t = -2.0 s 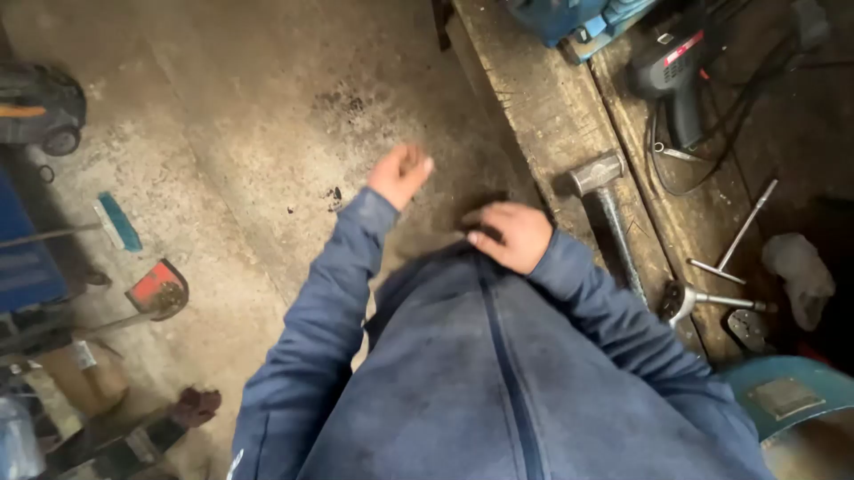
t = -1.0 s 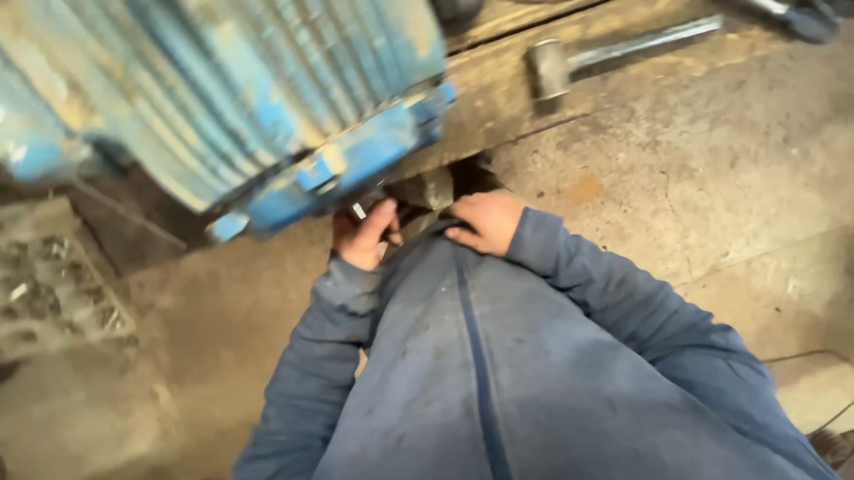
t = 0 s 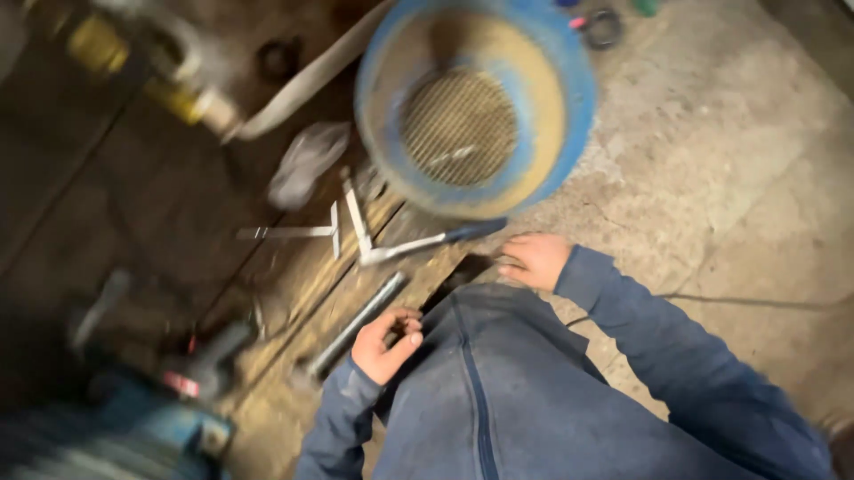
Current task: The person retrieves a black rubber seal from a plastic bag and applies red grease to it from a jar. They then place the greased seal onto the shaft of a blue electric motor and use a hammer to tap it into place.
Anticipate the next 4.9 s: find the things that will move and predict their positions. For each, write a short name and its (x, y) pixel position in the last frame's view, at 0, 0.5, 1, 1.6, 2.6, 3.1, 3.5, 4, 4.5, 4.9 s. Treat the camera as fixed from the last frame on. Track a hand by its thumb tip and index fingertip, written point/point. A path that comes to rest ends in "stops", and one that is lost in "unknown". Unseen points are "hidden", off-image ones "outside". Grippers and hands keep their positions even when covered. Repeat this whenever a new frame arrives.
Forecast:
black rubber seal ring: (602, 28) (602, 28) (602, 28) (602, 28) (602, 28) (602, 28) (602, 28) (602, 28) (621, 23) outside
white plastic bag: hidden outside outside outside (697, 12) (714, 3) outside outside outside outside
left hand: (417, 341)/(415, 321) (557, 173)/(552, 136) (592, 115)/(579, 88) (589, 103)/(578, 85) (712, 23)/(681, 29) outside unknown
right hand: (502, 273)/(507, 260) (594, 9)/outside outside outside outside outside outside outside outside outside

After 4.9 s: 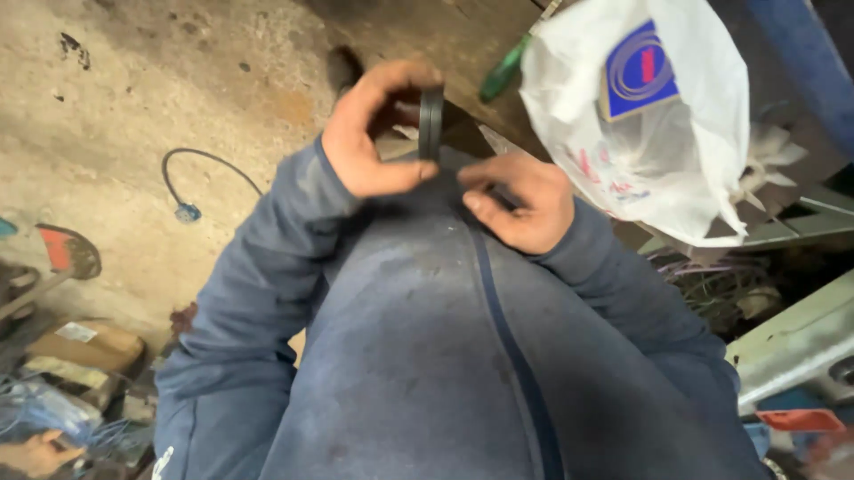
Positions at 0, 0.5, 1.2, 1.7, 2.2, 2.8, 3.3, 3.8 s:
black rubber seal ring: (426, 127) (245, 224) (54, 223) outside outside outside (11, 165) outside
black rubber seal ring: (436, 127) (262, 215) outside outside outside outside stops
left hand: (426, 165)/(421, 75) (135, 307)/(126, 237) outside outside outside outside outside outside
right hand: (467, 204)/(463, 185) (138, 310)/(50, 256) outside outside outside outside outside outside

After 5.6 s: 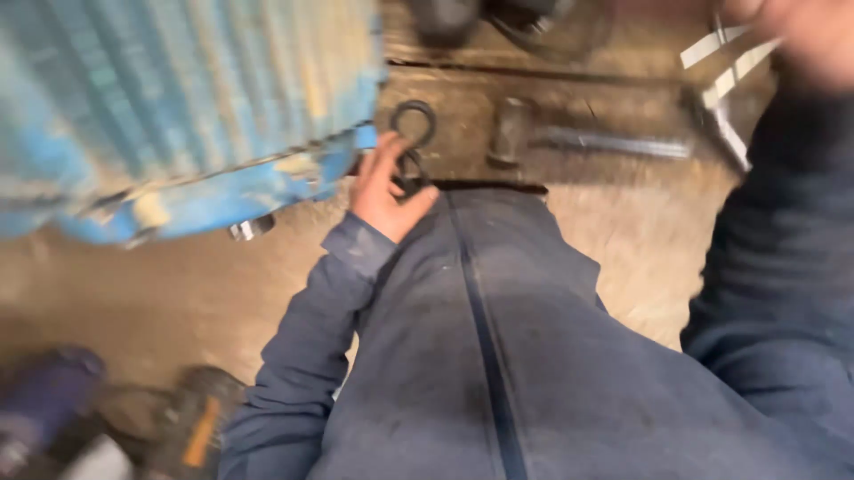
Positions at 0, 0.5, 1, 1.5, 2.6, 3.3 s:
black rubber seal ring: (410, 171) (489, 172) (656, 166) (593, 212) (709, 254) (709, 254)
grease jar: hidden (642, 270) (698, 307) (721, 290) (677, 334) (669, 299)
red jar lid: hidden (678, 285) (727, 317) (742, 299) (720, 358) (698, 311)
metal-handled hammer: (580, 139) (580, 139) (754, 221) (808, 250) (808, 250) hidden
left hand: (437, 199)/(413, 143) (505, 195)/(487, 144) (649, 177)/(642, 131) (589, 226)/(582, 188) (636, 358)/(687, 277) (642, 329)/(698, 265)

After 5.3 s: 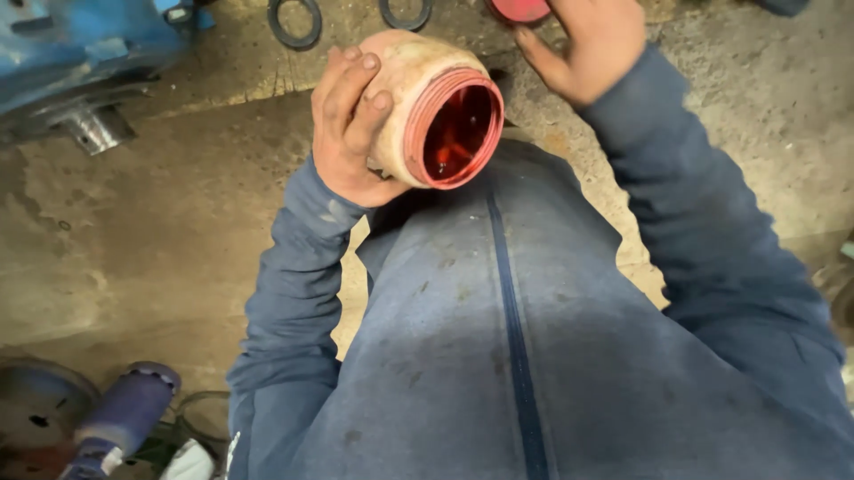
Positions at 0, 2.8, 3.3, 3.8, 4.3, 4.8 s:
black rubber seal ring: (406, 8) (441, 25) (522, 106) (516, 159) stops
red jar lid: (520, 8) (628, 8) stops
left hand: (433, 167)/(382, 94) (455, 46)/outside (508, 152)/(506, 53) (487, 184)/(531, 112) (481, 177)/(528, 120) (485, 181)/(532, 120)
right hand: (525, 36)/outside (704, 141)/(630, 90) (677, 203)/(637, 107) (561, 241)/(533, 148) (541, 237)/(520, 154) (529, 224)/(525, 155)

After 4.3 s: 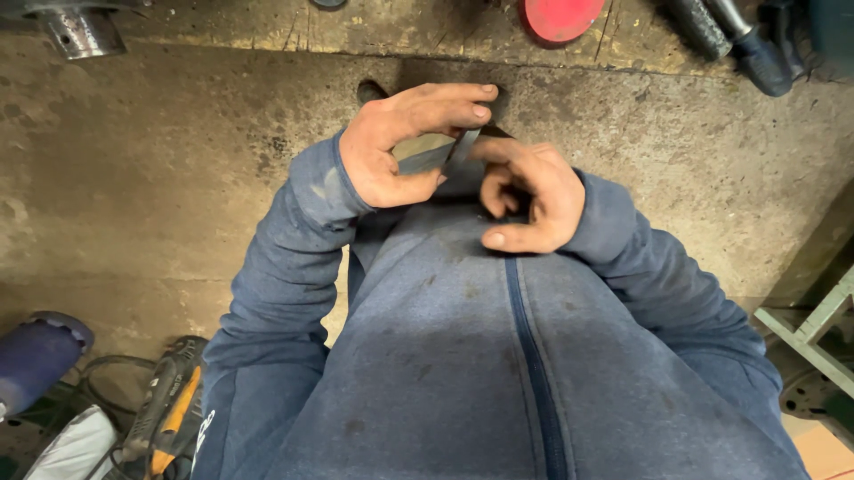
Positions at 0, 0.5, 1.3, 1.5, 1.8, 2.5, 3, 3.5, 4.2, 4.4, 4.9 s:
black rubber seal ring: (459, 152) (464, 152) (457, 142) (457, 134) (456, 128) (474, 119) (461, 133) (452, 143) (446, 143) stops
left hand: (432, 172)/(476, 117) (435, 176)/(479, 117) (434, 177)/(475, 90) (438, 172)/(466, 91) (438, 154)/(464, 100) (427, 169)/(440, 57) (447, 173)/(473, 85) (449, 175)/(451, 99) (442, 171)/(450, 117) (445, 161)/(442, 117) (433, 187)/(432, 104)
right hand: (486, 239)/(472, 155) (477, 227)/(476, 157) (485, 194)/(467, 127) (483, 225)/(465, 138) (530, 233)/(458, 149) (605, 157)/(469, 135) (593, 155)/(461, 146) (522, 240)/(464, 150) (488, 249)/(457, 160) (521, 234)/(470, 138) (493, 210)/(480, 113)

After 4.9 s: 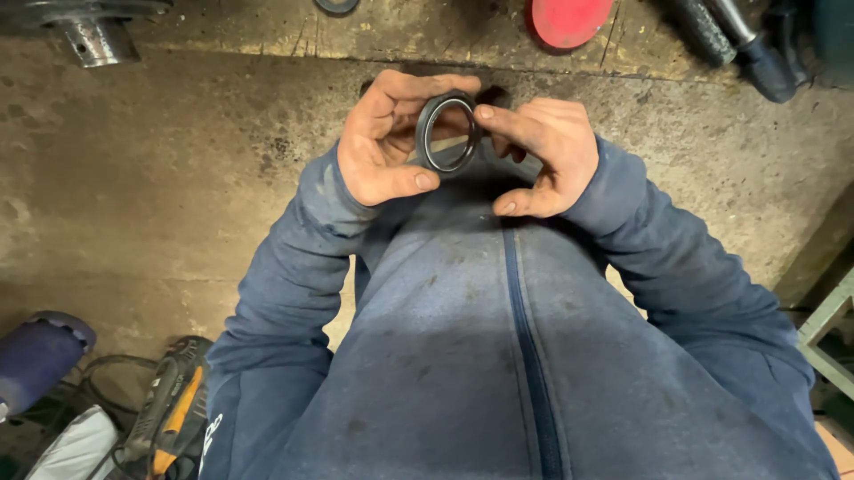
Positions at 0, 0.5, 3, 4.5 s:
black rubber seal ring: (448, 133) (454, 135) (431, 133) (468, 128)
left hand: (433, 184)/(435, 98) (431, 180)/(452, 93) (437, 172)/(402, 97) (441, 152)/(439, 165)
right hand: (493, 209)/(483, 110) (496, 206)/(483, 140) (591, 60)/outside (479, 272)/(455, 157)

